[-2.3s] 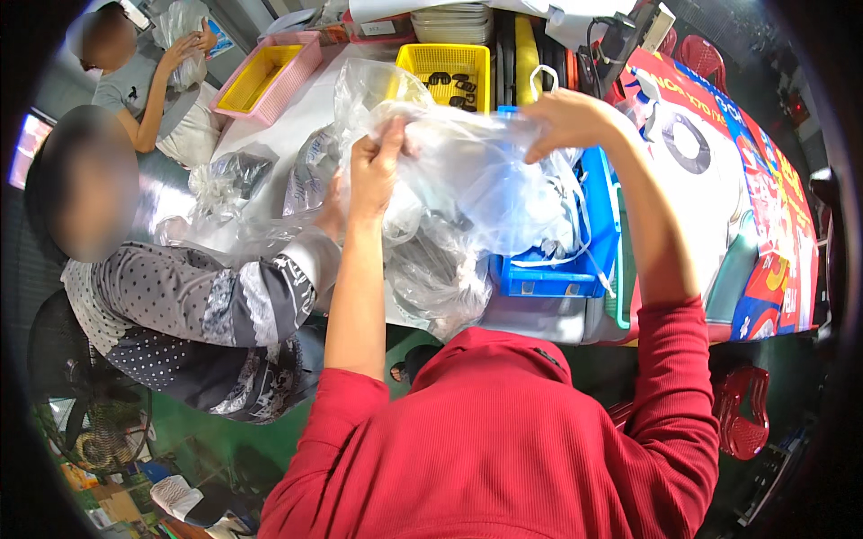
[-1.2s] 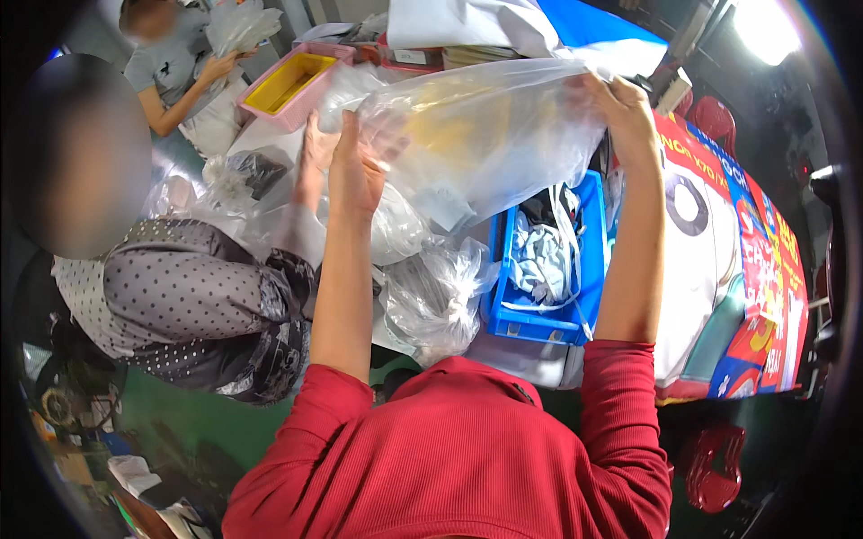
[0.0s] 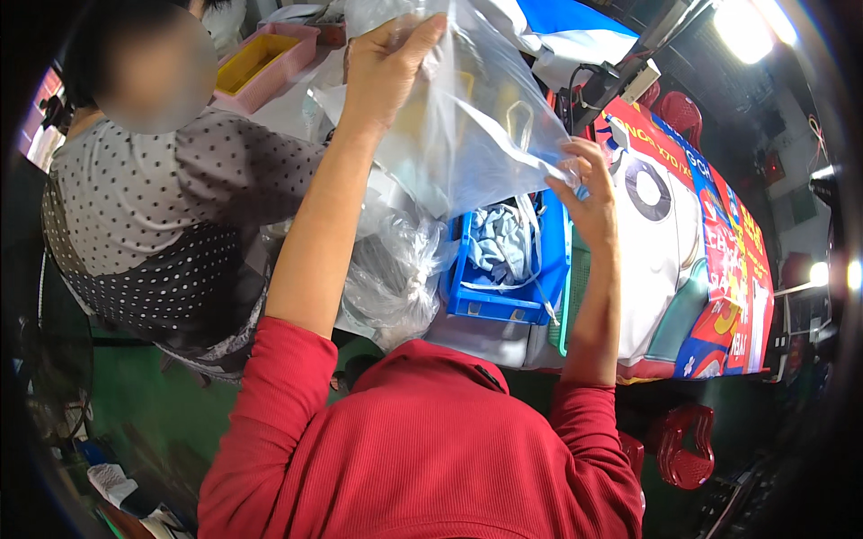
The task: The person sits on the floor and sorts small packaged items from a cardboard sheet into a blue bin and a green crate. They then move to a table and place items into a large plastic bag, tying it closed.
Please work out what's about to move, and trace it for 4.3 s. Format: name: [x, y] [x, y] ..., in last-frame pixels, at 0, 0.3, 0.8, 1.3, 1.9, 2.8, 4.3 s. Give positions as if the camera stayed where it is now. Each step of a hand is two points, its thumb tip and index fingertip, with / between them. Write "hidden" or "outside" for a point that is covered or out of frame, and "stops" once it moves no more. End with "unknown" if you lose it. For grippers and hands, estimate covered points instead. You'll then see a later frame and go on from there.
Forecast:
empty clear plastic bag: [465, 121] [497, 120] [512, 198] [471, 210] [469, 233] [459, 249] [483, 282]
left hand: [436, 21]/[442, 36] [389, 47]/[401, 52] [398, 153]/[413, 146] [397, 127]/[422, 114] [456, 203]/[460, 189] [484, 249]/[479, 234] [456, 253]/[451, 241]
right hand: [551, 181]/[567, 150] [623, 150]/[621, 138] [604, 139]/[602, 119] [534, 128]/[510, 116] [458, 159]/[442, 160] [470, 260]/[461, 192] [475, 234]/[463, 247]

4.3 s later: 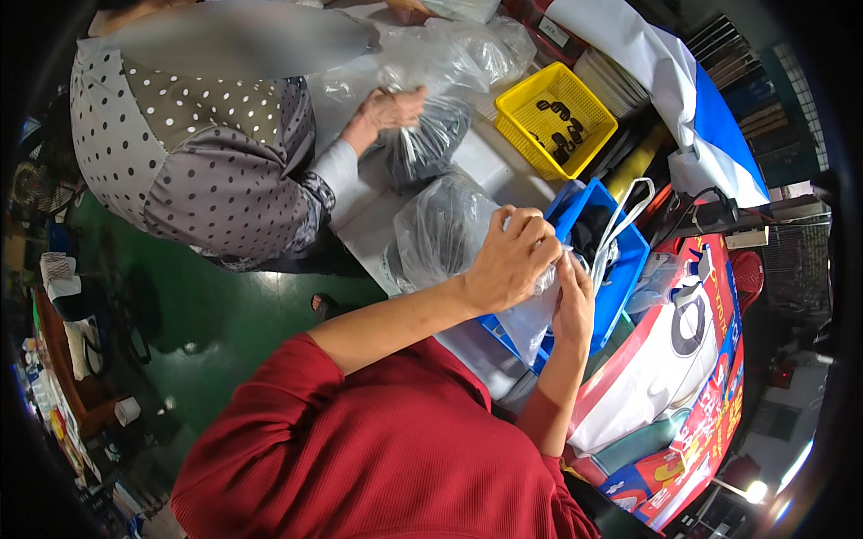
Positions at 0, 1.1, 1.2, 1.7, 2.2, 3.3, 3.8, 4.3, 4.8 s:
empty clear plastic bag: [537, 299] [551, 260] [562, 221] [499, 181] [502, 174] stops
large plastic bag with handwritten label: [485, 51] [485, 51] [485, 51] [485, 51] [485, 51] [494, 51] [504, 39] [655, 407] outside
tied clear bag of dark items: [429, 135] [429, 135] [429, 135] [429, 135] [429, 135] [429, 135] [425, 113] [428, 133] [488, 145]
left hand: [544, 260]/[552, 248] [497, 282]/[488, 283] [465, 235]/[470, 237] [387, 209]/[385, 201] [391, 157]/[370, 139] [400, 195]/[373, 180] [397, 179]/[380, 167] [405, 101]/[389, 104] [453, 65]/[444, 54]
right hand: [567, 255]/[546, 257] [620, 200]/[607, 208] [646, 171]/[631, 179] [548, 162]/[555, 154] [556, 222]/[560, 211] [490, 38]/[492, 42] outside [799, 270]/[793, 254] outside

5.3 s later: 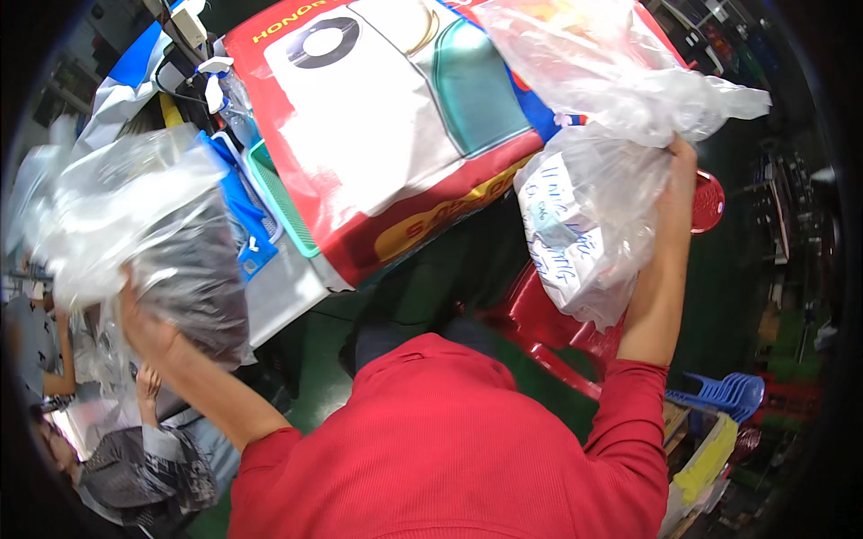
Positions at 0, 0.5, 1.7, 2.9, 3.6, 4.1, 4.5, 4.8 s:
large plastic bag with handwritten label: [600, 202] [584, 91] [561, 49] [587, 54] [578, 53] [578, 69] [579, 75] [577, 81]
tied clear bag of dark items: [182, 269] [490, 159] [548, 38] stops
left hand: [126, 270]/[126, 261] [446, 125]/[440, 115] outside [552, 68]/[543, 77] [507, 21]/[498, 24] [545, 58]/[527, 34] [560, 58]/[547, 32] [563, 60]/[553, 37]
right hand: [662, 124]/[648, 107] [595, 23]/[583, 16] outside [610, 19]/[601, 15] [608, 17]/[603, 17] [603, 102]/[599, 101] [568, 93]/[551, 89] [597, 123]/[596, 126]

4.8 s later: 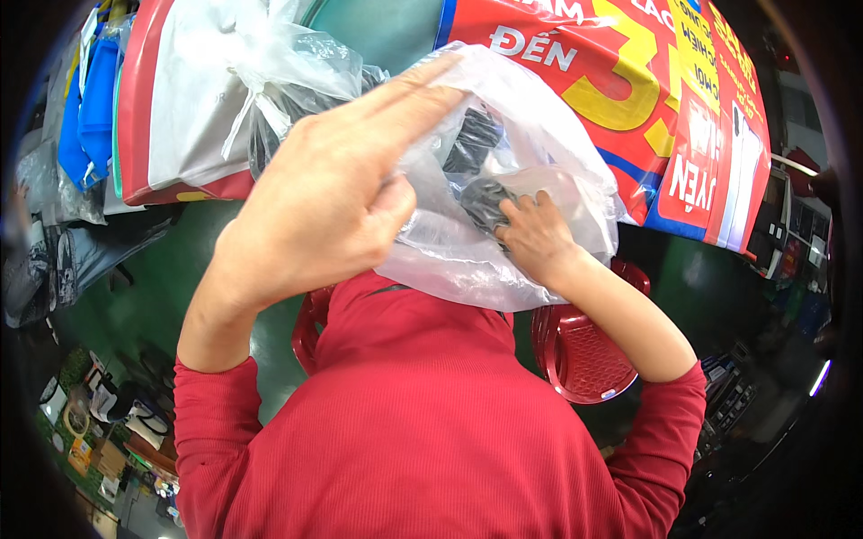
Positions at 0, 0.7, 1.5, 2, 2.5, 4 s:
large plastic bag with handwritten label: [499, 182] [523, 98] [531, 87] [531, 87] [531, 87] [584, 116]
tied clear bag of dark items: [290, 108] [260, 137] [338, 128] [324, 151] [365, 147] [639, 246]
left hand: [379, 170]/[448, 85] [199, 41]/[198, 7] [307, 135]/[303, 125] [220, 85]/[233, 72] [260, 131]/[309, 111] [504, 146]/[595, 40]
right hand: [514, 238]/[514, 236] [592, 124]/[587, 120] [330, 158]/[330, 93] [356, 128]/[347, 110] [462, 71]/[423, 62] [671, 155]/[651, 123]

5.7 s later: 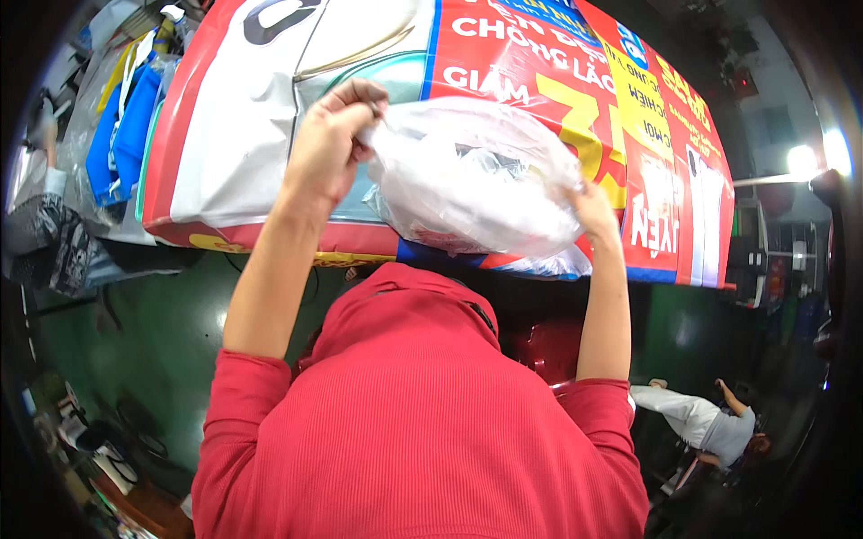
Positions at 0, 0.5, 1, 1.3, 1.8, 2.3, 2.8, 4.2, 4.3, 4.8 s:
large plastic bag with handwritten label: [472, 178] [439, 166] [453, 156] [441, 105] [484, 112] [500, 122] [479, 112] [428, 237] [438, 217] [433, 157]
left hand: [371, 119]/[393, 85] [292, 162]/[294, 109] [348, 160]/[353, 102] outside [296, 41]/[304, 13] [189, 34]/[178, 10] outside [482, 254]/[502, 243] [464, 245]/[482, 231] [451, 227]/[463, 202]
right hand: [577, 167]/[585, 149] [577, 131]/[572, 117] [610, 136]/[608, 118] [691, 86]/[695, 84] unknown

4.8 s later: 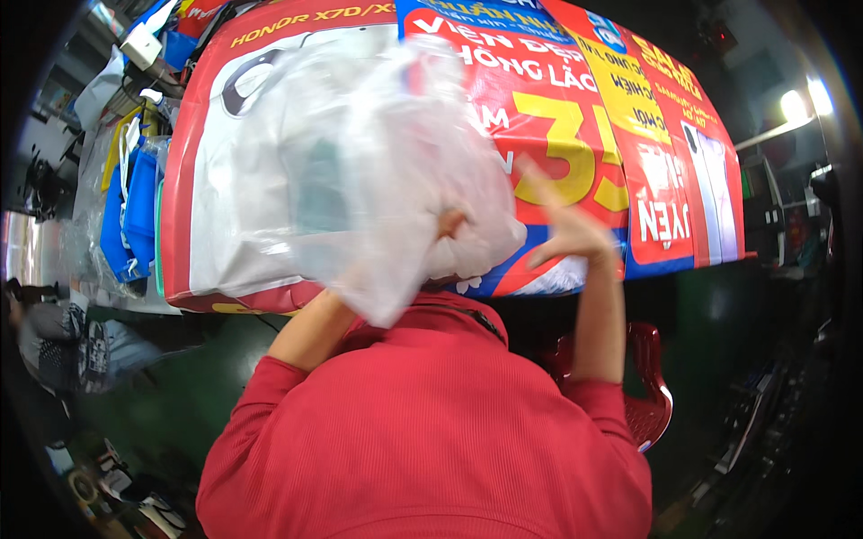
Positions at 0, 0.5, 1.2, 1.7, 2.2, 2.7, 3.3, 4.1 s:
large plastic bag with handwritten label: [425, 209] [414, 246] [417, 249] [419, 261] [417, 248] [412, 250] [339, 270] [339, 257]
white fabric strip: [128, 155] [128, 155] [128, 155] [128, 155] [128, 155] [128, 155] [128, 155] [138, 193]
left hand: [447, 285]/[456, 256] [421, 284]/[424, 211] [464, 223]/[476, 232] [470, 235]/[473, 238] [462, 229]/[449, 178] [455, 198]/[460, 200] [346, 196]/[352, 205] [369, 243]/[373, 239]
right hand: [511, 276]/[508, 151] [413, 211]/[413, 217] [722, 59]/[713, 28] [448, 201]/[424, 188] [428, 193]/[415, 134] [457, 270]/[462, 197] [397, 252]/[362, 211] [89, 243]/[90, 239]

